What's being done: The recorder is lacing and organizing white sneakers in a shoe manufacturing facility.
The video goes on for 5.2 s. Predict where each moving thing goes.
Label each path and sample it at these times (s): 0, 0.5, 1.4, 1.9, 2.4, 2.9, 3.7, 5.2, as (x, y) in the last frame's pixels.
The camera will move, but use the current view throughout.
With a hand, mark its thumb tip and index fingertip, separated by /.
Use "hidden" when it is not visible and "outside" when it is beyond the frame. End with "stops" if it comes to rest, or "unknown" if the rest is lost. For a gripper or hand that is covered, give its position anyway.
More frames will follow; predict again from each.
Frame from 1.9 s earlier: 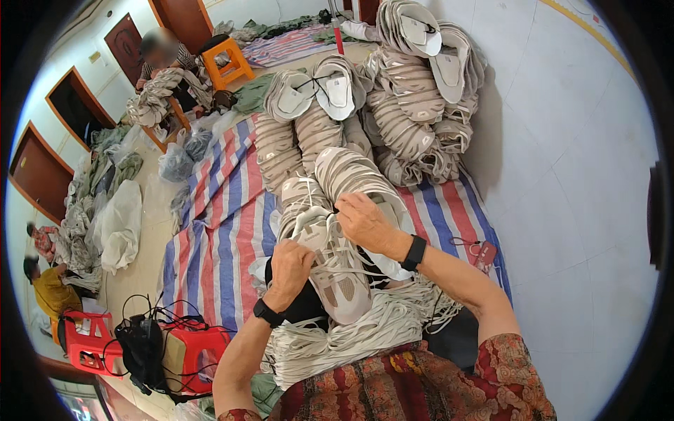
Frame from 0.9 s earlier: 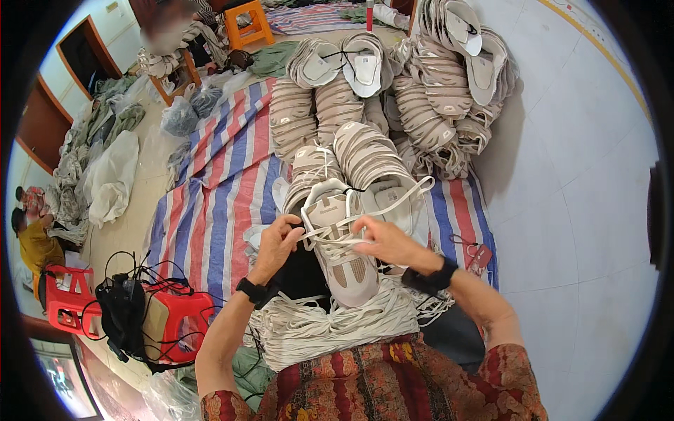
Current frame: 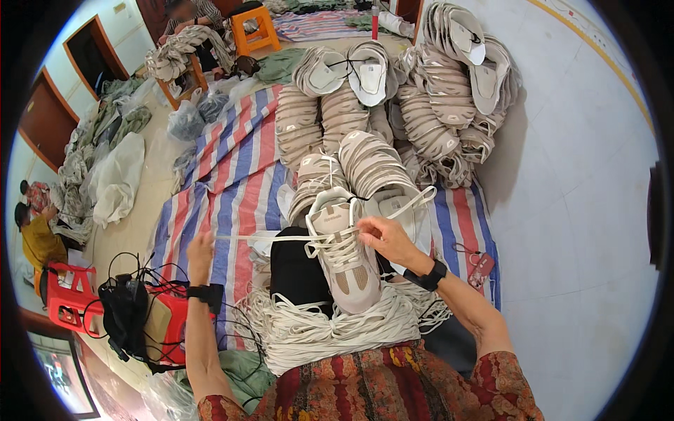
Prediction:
white shoelace: (333, 240) (345, 235) (345, 236) (343, 236) (342, 237) (343, 239) (343, 242) (340, 244)
left hand: (211, 231)/(208, 239) (325, 249)/(326, 241) (323, 235)/(326, 222) (315, 239)/(318, 238) (316, 242)/(317, 244) (321, 246)/(318, 244) (324, 247)/(323, 243) (320, 240)/(317, 235)
right hand: (360, 238)/(358, 229) (375, 216)/(377, 216) (379, 207)/(381, 207) (377, 207)/(373, 196) (371, 209)/(368, 213) (355, 224)/(358, 239) (350, 227)/(352, 239) (348, 226)/(350, 242)

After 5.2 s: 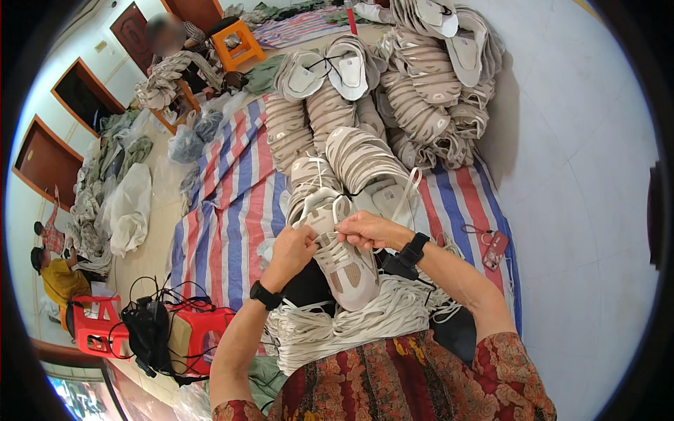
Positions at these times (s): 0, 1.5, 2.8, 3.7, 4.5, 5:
left hand: (313, 242)/(310, 237) (313, 235)/(312, 236) (315, 242)/(311, 234) (167, 353)/(168, 353) (213, 262)/(211, 250) (320, 210)/(328, 217)
right hand: (337, 225)/(343, 240) (337, 227)/(343, 238) (348, 224)/(355, 222) (539, 172)/(542, 175) (386, 225)/(378, 221) (356, 230)/(356, 235)

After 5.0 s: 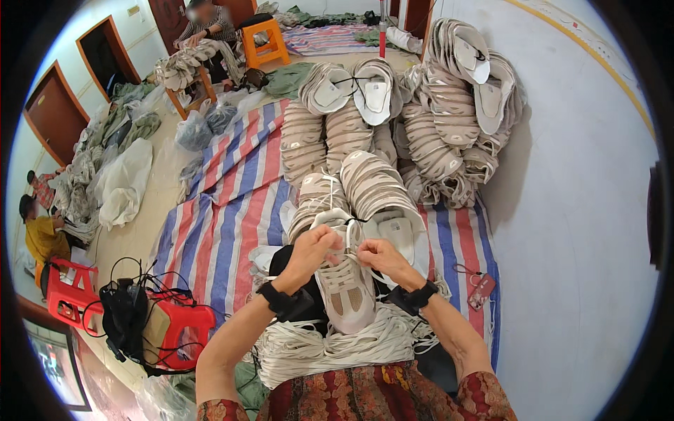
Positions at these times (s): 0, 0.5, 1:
left hand: (331, 230)/(338, 239) (345, 244)/(347, 253) (310, 264)/(311, 265)
right hand: (361, 255)/(359, 260) (359, 252)/(360, 258) (334, 243)/(329, 238)

